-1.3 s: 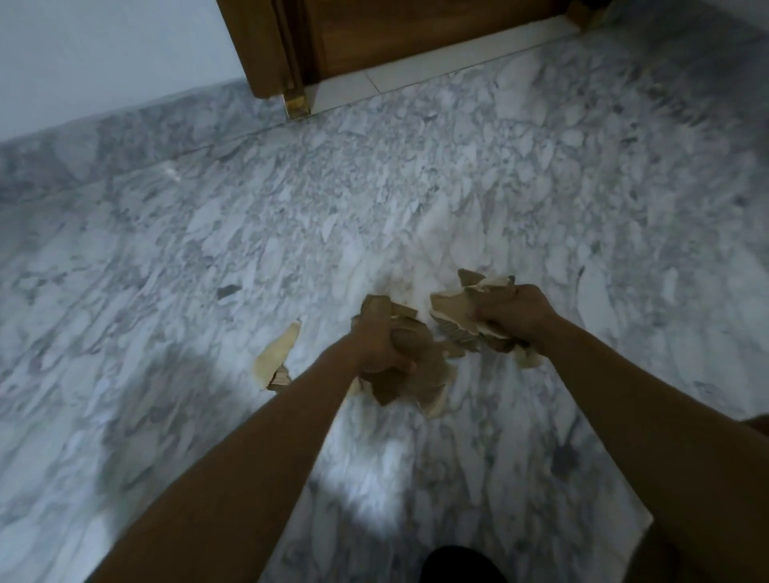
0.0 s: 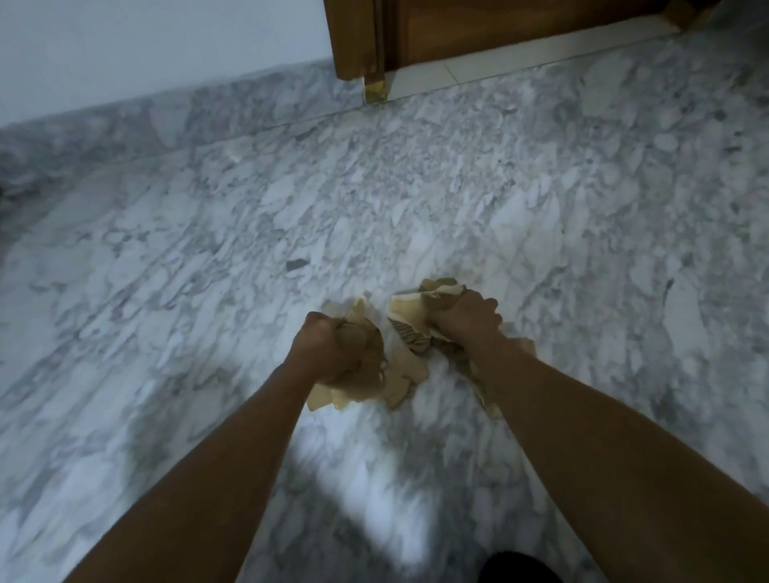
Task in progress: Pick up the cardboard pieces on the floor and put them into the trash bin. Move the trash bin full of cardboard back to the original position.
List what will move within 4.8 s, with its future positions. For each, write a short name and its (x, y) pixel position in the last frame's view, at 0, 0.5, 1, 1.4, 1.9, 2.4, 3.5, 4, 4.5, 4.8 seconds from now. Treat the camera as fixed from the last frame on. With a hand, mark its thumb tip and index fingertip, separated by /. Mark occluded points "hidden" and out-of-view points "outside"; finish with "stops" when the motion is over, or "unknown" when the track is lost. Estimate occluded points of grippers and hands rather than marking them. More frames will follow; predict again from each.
bunch of torn cardboard pieces: (358, 367) (364, 364) (400, 399) (406, 383) (424, 339) (406, 348) hidden hidden hidden hidden
bunch of torn cardboard pieces: (429, 315) (453, 305) (480, 399) (503, 370) (497, 357) (512, 353) hidden hidden hidden hidden
left hand: (362, 351)/(345, 340) (357, 353)/(348, 326) (404, 411)/(404, 382) (412, 385)/(423, 338) (429, 346)/(451, 304) (415, 347)/(412, 322) unknown
right hand: (420, 295)/(451, 301) (451, 297)/(464, 300) (479, 414)/(489, 376) (507, 378)/(507, 355) (505, 360)/(512, 338) (508, 349)/(515, 331) unknown

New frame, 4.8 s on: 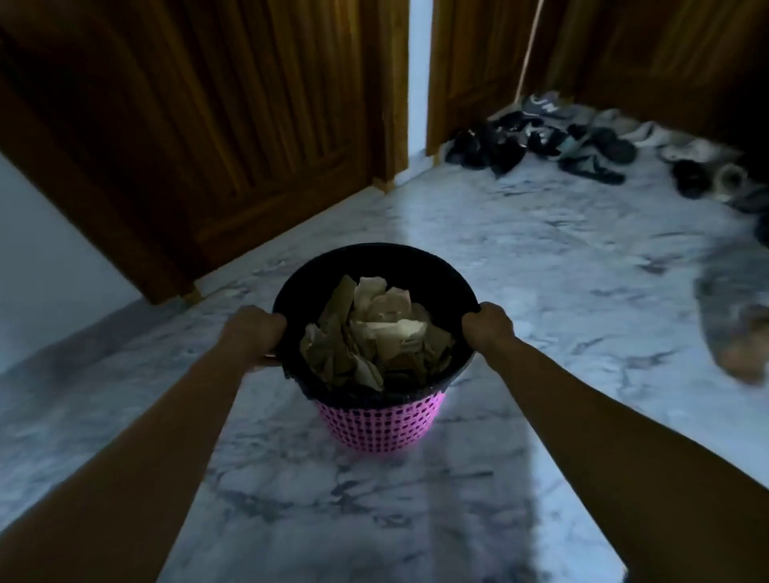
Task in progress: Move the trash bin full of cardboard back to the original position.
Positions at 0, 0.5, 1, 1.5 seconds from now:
pink trash bin with black liner: (377, 349) outside outside outside
left hand: (283, 327)/(283, 334) outside unknown

